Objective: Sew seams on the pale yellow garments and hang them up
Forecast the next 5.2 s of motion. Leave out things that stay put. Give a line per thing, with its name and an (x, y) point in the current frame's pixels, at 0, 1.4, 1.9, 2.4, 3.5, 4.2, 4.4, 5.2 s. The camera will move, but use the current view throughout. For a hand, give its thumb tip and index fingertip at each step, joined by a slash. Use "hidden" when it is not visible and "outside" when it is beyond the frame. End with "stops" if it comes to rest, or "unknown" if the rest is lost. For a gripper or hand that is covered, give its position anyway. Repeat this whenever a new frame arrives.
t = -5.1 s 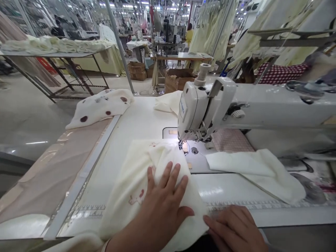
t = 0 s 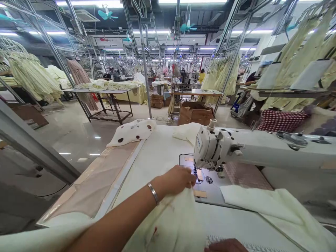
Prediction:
pale yellow printed garment: (173, 224) (181, 225) (183, 217) (181, 209) (167, 190) (169, 179) (169, 174) (167, 169)
left hand: (190, 183)/(192, 185) (197, 193)/(194, 185) (201, 192)/(198, 178) (200, 182)/(193, 182) (206, 202)/(206, 208) (204, 214)/(201, 198) (198, 194)/(197, 190) (197, 185)/(193, 183)

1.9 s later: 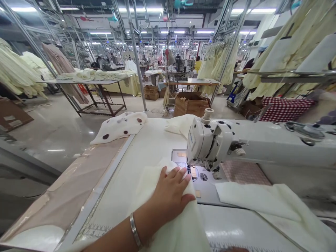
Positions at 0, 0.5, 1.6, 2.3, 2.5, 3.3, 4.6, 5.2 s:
pale yellow printed garment: (173, 224) (171, 215) (154, 198) (159, 181) (159, 175) (157, 169) (159, 231) outside
left hand: (195, 195)/(191, 177) (193, 182)/(186, 183) (198, 211)/(199, 217) (197, 220)/(194, 201) (191, 196)/(190, 191) (190, 187)/(186, 183) (168, 175)/(172, 175) outside

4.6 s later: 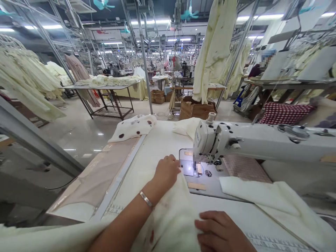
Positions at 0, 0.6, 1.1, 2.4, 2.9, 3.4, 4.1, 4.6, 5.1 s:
pale yellow printed garment: (171, 213) (194, 248) (164, 213) (159, 205) (161, 207) (157, 197) (163, 177) (165, 177) (166, 167)
left hand: (177, 170)/(180, 170) (162, 214)/(167, 212) (160, 141)/(165, 143) (186, 180)/(189, 183) (187, 182)/(187, 185) (188, 187)/(188, 189) (196, 182)/(198, 172) (192, 177)/(195, 176) (188, 159)/(190, 159)
right hand: (203, 243)/(201, 243) (237, 195)/(234, 196) (179, 235)/(191, 187) (193, 226)/(179, 215) (200, 239)/(188, 228) (203, 224)/(192, 228) (205, 193)/(197, 196) (205, 201)/(197, 199) (202, 175)/(196, 173)

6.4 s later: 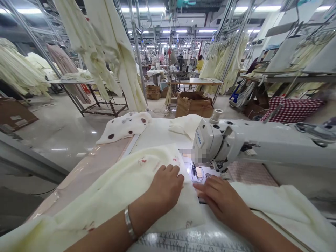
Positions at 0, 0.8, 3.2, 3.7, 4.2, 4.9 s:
pale yellow printed garment: (139, 189) (144, 190) (145, 179) (142, 185) (180, 214) (182, 211)
left hand: (180, 184)/(178, 185) (196, 207)/(200, 195) (193, 183)/(196, 179) (162, 209)/(171, 189) (193, 194)/(196, 184) (198, 197)/(198, 182)
right hand: (205, 190)/(196, 185) (209, 176)/(207, 180) unknown

